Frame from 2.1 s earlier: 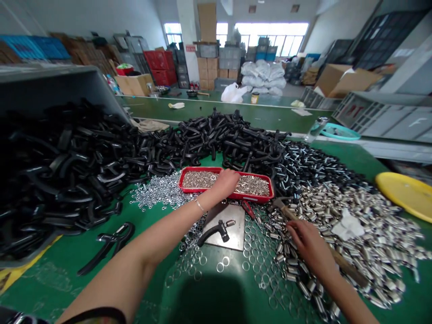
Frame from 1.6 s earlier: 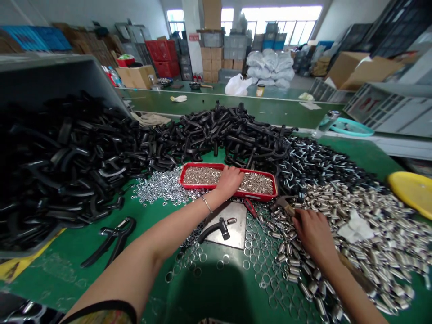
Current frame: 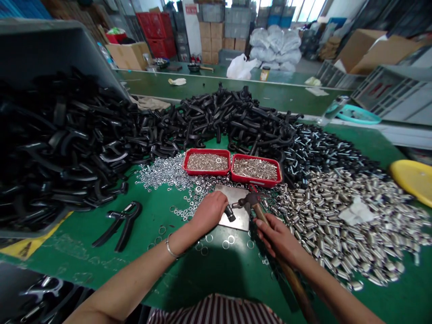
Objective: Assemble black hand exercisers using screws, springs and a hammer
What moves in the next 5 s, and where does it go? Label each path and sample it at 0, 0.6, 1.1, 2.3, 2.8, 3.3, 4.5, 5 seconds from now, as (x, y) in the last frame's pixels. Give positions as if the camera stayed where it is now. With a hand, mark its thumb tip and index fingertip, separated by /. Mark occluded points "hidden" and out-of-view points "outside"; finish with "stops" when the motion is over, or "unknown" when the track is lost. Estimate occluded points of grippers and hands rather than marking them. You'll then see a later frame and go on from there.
wooden-handled hammer: (278, 252) (274, 245) (270, 233) (297, 234) stops
black exerciser handle with spring: (227, 210) (226, 210) (228, 210) (233, 212) (239, 214) hidden (242, 243) (238, 242)
left hand: (228, 202)/(226, 204) (234, 215)/(226, 195) (235, 218)/(218, 188) (236, 219)/(227, 198) (197, 161)/(202, 155) (196, 138)/(197, 136) (228, 215)/(228, 217) (230, 211)/(228, 216)
right hand: (258, 220)/(258, 226) (253, 219)/(254, 226) (249, 214)/(249, 218) (242, 205)/(233, 206) (249, 201)/(242, 202) unknown

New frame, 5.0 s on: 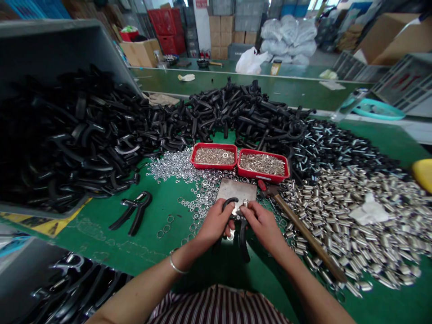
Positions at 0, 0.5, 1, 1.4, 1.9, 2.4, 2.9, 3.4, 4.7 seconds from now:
black exerciser handle with spring: (242, 233) (243, 236) (245, 242) (244, 240) (243, 239) (242, 247) (228, 222) (225, 209) (225, 209)
black hooked exerciser handle: (225, 218) (226, 218) (228, 221) (230, 218) (231, 220) (235, 233) (229, 203) (225, 196) (225, 196)
left hand: (236, 203)/(234, 208) (237, 203)/(236, 209) (237, 212)/(236, 217) (237, 210)/(236, 215) (236, 219)/(237, 213) (252, 248)/(246, 222) (238, 202)/(237, 199) (240, 165)/(239, 167) (230, 182)/(230, 183)
right hand: (242, 209)/(247, 218) (242, 211)/(247, 220) (240, 216)/(244, 224) (240, 214)/(244, 222) (239, 220)/(240, 226) (241, 228)/(236, 225) (296, 218)/(291, 215) (261, 169)/(260, 170) (256, 159)/(253, 161)

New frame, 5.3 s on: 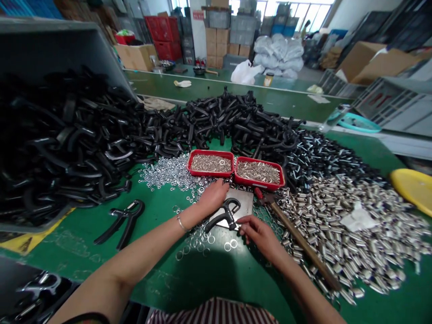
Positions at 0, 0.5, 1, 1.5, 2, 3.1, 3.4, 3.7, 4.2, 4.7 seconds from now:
wooden-handled hammer: (298, 238) (298, 238) (298, 238) (298, 238) (298, 238) (298, 238) (298, 238) (301, 238) (282, 243) (276, 245)
black exerciser handle with spring: (221, 218) (226, 219) stops
left hand: (224, 192)/(227, 191) (226, 209)/(226, 209) (228, 206)/(227, 208) (228, 207)/(227, 207) (227, 207)/(226, 208) (227, 208)/(227, 209) (227, 215)/(230, 210) (225, 217)/(231, 209) (228, 217)/(231, 208) (224, 219)/(222, 191)
right hand: (244, 225)/(240, 222) (240, 235)/(238, 234) (248, 218)/(247, 218) (248, 205)/(247, 209) (243, 203)/(244, 206) (242, 208)/(239, 208) (276, 223)/(274, 214) (285, 224)/(287, 221) (267, 224)/(262, 215) (256, 229)/(250, 219)

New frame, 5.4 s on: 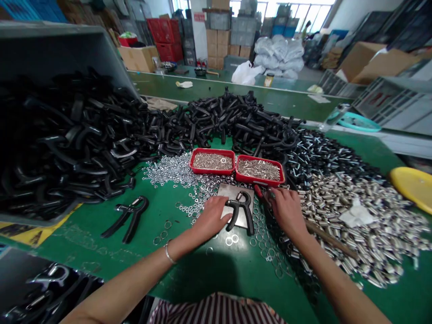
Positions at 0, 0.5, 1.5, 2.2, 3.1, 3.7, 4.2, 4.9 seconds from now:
wooden-handled hammer: (311, 225) (300, 237) (293, 233) (295, 239) stops
red-handled screwdriver: (260, 194) (260, 194) (260, 194) (263, 193) (254, 192) (258, 190) (256, 192) (249, 194)
right hand: (272, 199)/(270, 191) (275, 200)/(272, 198) (260, 200)/(260, 196) (258, 193)/(257, 194) (247, 194)/(248, 193) (255, 189)/(251, 191) (251, 192)/(249, 195) (243, 197)/(242, 196)

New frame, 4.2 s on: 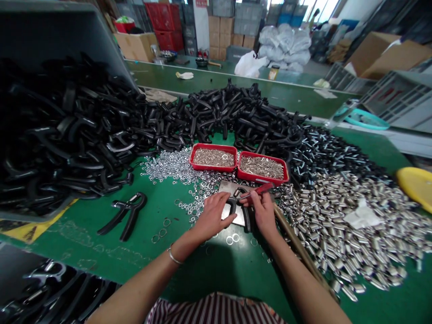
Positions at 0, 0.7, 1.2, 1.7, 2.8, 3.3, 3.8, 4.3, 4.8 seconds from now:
black exerciser handle with spring: (233, 207) (232, 208) (233, 209) (233, 208) (233, 208) (232, 209) (225, 213) (228, 223) (228, 222)
black hooked exerciser handle: (246, 211) (245, 209) (246, 211) (245, 210) (246, 209) (243, 208) (238, 216) (242, 225) (242, 223)
red-handled screwdriver: (259, 191) (252, 193) (268, 185) (257, 190) (259, 190) (247, 197) (266, 189) (257, 218) (256, 215)
left hand: (235, 215)/(233, 195) (234, 211)/(232, 195) (237, 213)/(235, 196) (237, 212)/(234, 195) (237, 214)/(233, 196) (237, 217)/(232, 201) (225, 220)/(224, 220) (234, 227)/(230, 233) (234, 224)/(231, 234)
right hand: (254, 192)/(252, 194) (246, 195)/(245, 195) (264, 187)/(259, 188) (253, 191)/(251, 190) (253, 193)/(251, 192) (242, 200)/(239, 198) (262, 191)/(256, 193) (263, 228)/(249, 208) (253, 217)/(246, 206)

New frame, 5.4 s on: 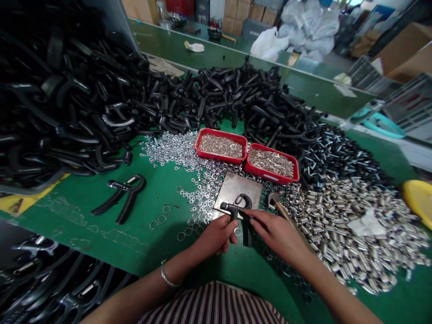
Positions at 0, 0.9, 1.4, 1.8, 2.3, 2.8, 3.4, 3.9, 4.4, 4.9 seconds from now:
black exerciser handle with spring: (233, 217) (233, 218) (232, 218) (231, 217) (226, 216) (226, 214) (232, 202) (236, 206) (235, 204) (237, 200)
black hooked exerciser handle: (245, 221) (245, 221) (245, 222) (244, 221) (236, 212) (241, 213) (248, 202) (251, 205) (251, 202) (251, 200)
red-handled screwdriver: (253, 217) (253, 220) (254, 221) (254, 218) (258, 217) (262, 215) (279, 239) (292, 212) (280, 217) (265, 211)
left hand: (240, 221)/(237, 228) (239, 222)/(238, 228) (239, 223)/(237, 229) (238, 223)/(236, 229) (235, 219)/(231, 223) (236, 220)/(231, 228) (240, 206)/(235, 215) (232, 202)/(229, 198) (245, 214)/(248, 206) (249, 226)/(249, 228)
right hand: (253, 221)/(242, 211) (254, 225)/(244, 213) (254, 226)/(245, 215) (254, 220)/(244, 213) (241, 213)/(236, 211) (261, 219)/(260, 207) (299, 254)/(283, 205) (295, 217)/(282, 211) (277, 221)/(261, 216) (255, 222)/(247, 217)

